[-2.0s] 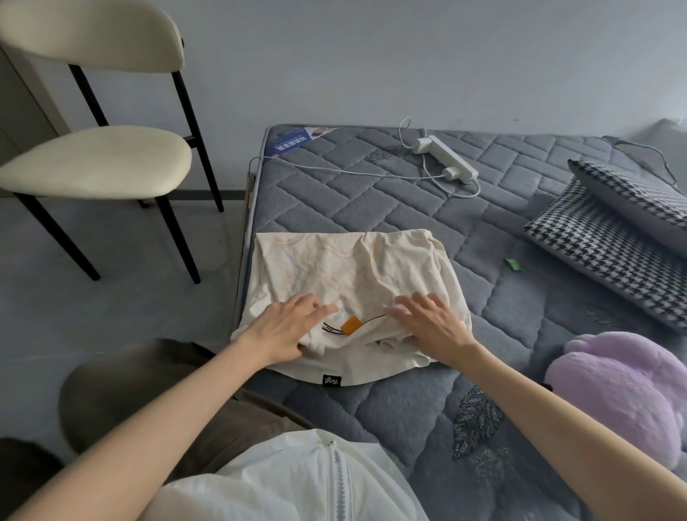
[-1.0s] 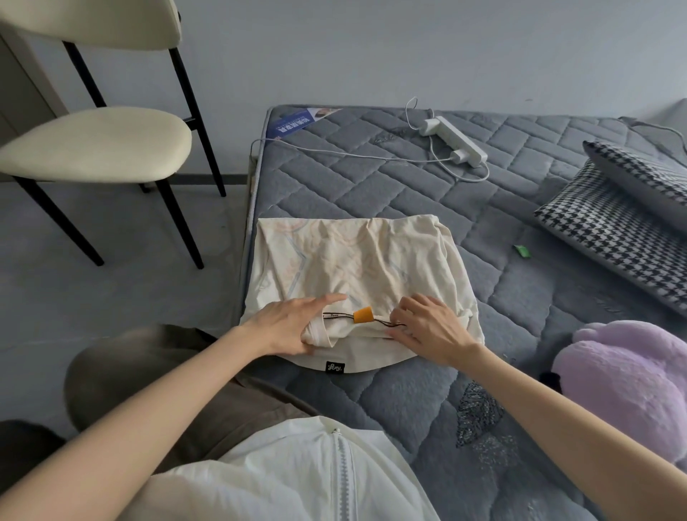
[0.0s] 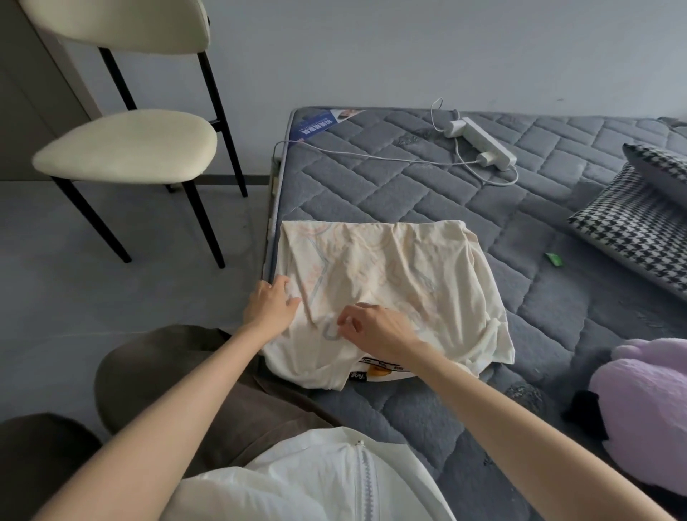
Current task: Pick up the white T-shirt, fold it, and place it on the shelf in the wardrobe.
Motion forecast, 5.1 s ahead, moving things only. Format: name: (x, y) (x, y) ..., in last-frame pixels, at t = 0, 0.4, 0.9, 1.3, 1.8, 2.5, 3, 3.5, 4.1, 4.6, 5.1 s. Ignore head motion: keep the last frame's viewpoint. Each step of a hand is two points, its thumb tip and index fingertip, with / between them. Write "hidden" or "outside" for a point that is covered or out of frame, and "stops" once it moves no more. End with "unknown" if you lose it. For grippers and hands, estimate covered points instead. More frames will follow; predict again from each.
white printed T-shirt: (384, 299) (382, 296) (369, 312) (364, 303) (364, 300) (364, 299) (371, 301) (374, 301) (372, 295) (377, 302) (378, 304)
left hand: (297, 295)/(286, 281) (277, 276)/(271, 285) (272, 274)/(270, 276) (269, 260)/(271, 267) (270, 267)/(265, 273) (261, 281)/(256, 283) (337, 274)/(334, 247) (364, 289)/(362, 263) (399, 301)/(403, 278) (392, 312)/(397, 292) (371, 297)/(376, 272)
right hand: (342, 320)/(342, 320) (331, 274)/(326, 269) (282, 234)/(277, 228) (298, 229)/(293, 230) (289, 226)/(283, 232) (286, 224)/(271, 218) (373, 264)/(371, 247) (436, 284)/(439, 264) (501, 355)/(483, 338) (525, 349)/(516, 340) (499, 289)/(494, 284)

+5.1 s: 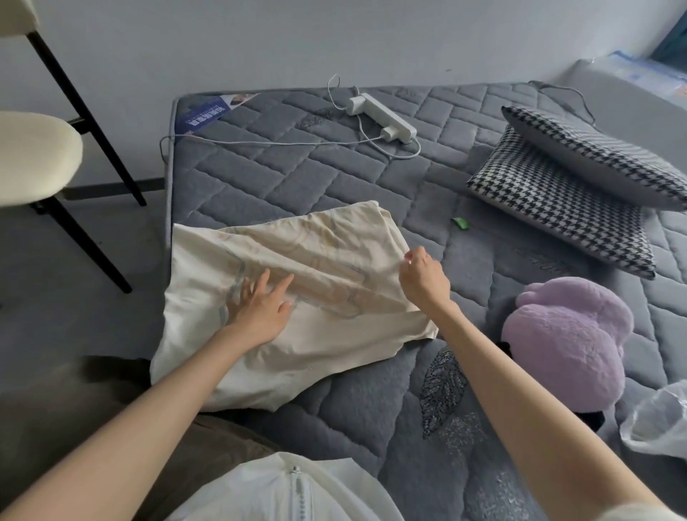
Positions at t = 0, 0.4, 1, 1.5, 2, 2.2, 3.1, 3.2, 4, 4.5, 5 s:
left hand: (289, 298)/(290, 270) (276, 267)/(272, 237) (273, 257)/(250, 229) (245, 242)/(229, 226) (285, 255)/(276, 253) (260, 259)/(253, 241) (263, 295)/(252, 274) (251, 295)/(242, 269) (246, 250)/(250, 230) (276, 243)/(279, 220) (284, 232)/(272, 232)
right hand: (414, 263)/(410, 259) (385, 226)/(387, 227) (381, 200)/(385, 209) (389, 198)/(389, 209) (300, 235)/(296, 222) (310, 243)/(309, 223) (308, 281)/(306, 259) (326, 279)/(324, 256) (310, 363)/(287, 312) (326, 324)/(311, 317) (329, 310)/(326, 315)

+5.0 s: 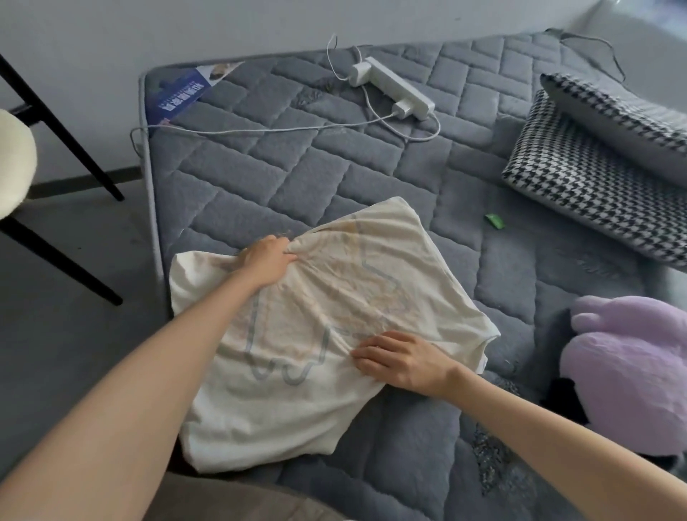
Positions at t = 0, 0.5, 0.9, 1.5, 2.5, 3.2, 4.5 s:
white printed T-shirt: (327, 328) (302, 304) (312, 304) (311, 300) (246, 235) (291, 323) (292, 332)
left hand: (297, 250)/(283, 249) (228, 259)/(219, 261) (242, 249)/(227, 248) (248, 234)/(246, 244) (47, 145)/(61, 174) (162, 249)/(168, 258) (201, 345)/(174, 324)
right hand: (365, 354)/(359, 356) (385, 274)/(369, 273) (388, 302)/(388, 319) (351, 266)/(354, 265) (370, 165)/(367, 164) (374, 220)/(366, 228) (352, 332)/(381, 272)

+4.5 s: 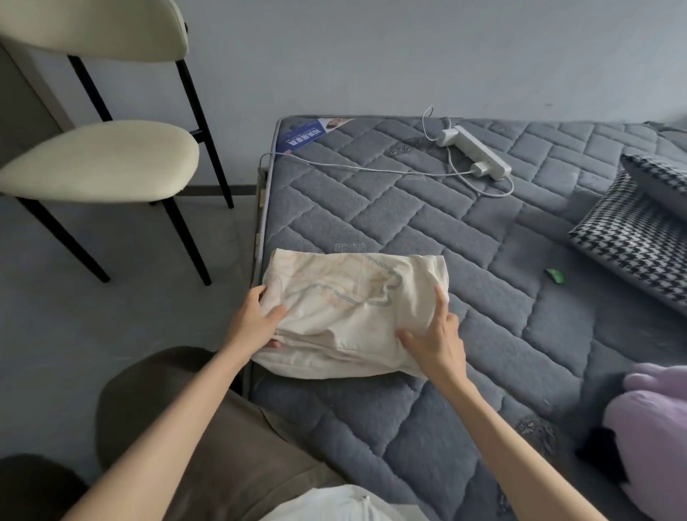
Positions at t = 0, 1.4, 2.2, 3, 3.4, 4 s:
white printed T-shirt: (352, 312) (356, 316) (362, 314) (336, 296) (335, 295) (327, 270)
left hand: (285, 301)/(268, 284) (320, 302)/(306, 280) (342, 278)/(341, 258) (297, 276)/(284, 283) (311, 257)/(306, 274) (291, 230)/(277, 215)
right hand: (401, 325)/(436, 282) (362, 305)/(368, 279) (346, 383)/(345, 327) (411, 285)/(387, 261) (356, 290)/(380, 296) (373, 254)/(406, 219)

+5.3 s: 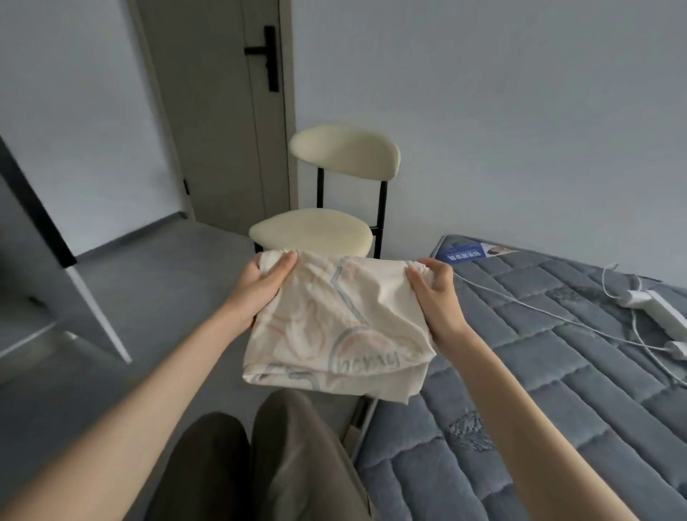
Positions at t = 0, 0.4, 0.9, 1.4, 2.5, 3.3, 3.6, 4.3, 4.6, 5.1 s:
white printed T-shirt: (339, 324) (240, 281) (127, 202) outside hidden outside outside outside outside outside
left hand: (296, 248)/(297, 258) (181, 224)/(185, 234) (48, 148)/(50, 160) outside unknown
right hand: (408, 265)/(419, 263) (283, 222)/(289, 236) (168, 139)/(182, 161) outside outside outside outside outside outside outside

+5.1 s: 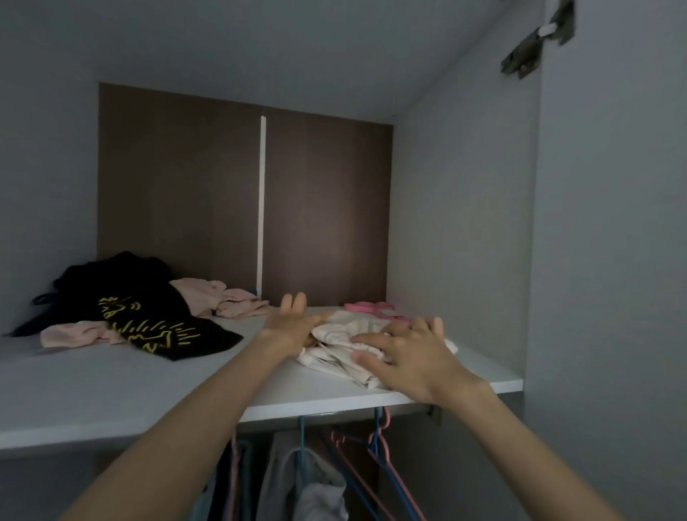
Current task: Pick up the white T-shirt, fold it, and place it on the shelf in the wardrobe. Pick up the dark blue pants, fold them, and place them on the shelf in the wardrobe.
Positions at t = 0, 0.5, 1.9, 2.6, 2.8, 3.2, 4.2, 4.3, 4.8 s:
white printed T-shirt: (356, 344) (398, 339) (443, 418) (443, 418) hidden hidden hidden hidden hidden
left hand: (316, 334)/(332, 307) (355, 329)/(370, 319) (308, 497)/(326, 431) unknown
right hand: (352, 354)/(349, 333) (381, 342)/(393, 322) outside/(442, 494) unknown

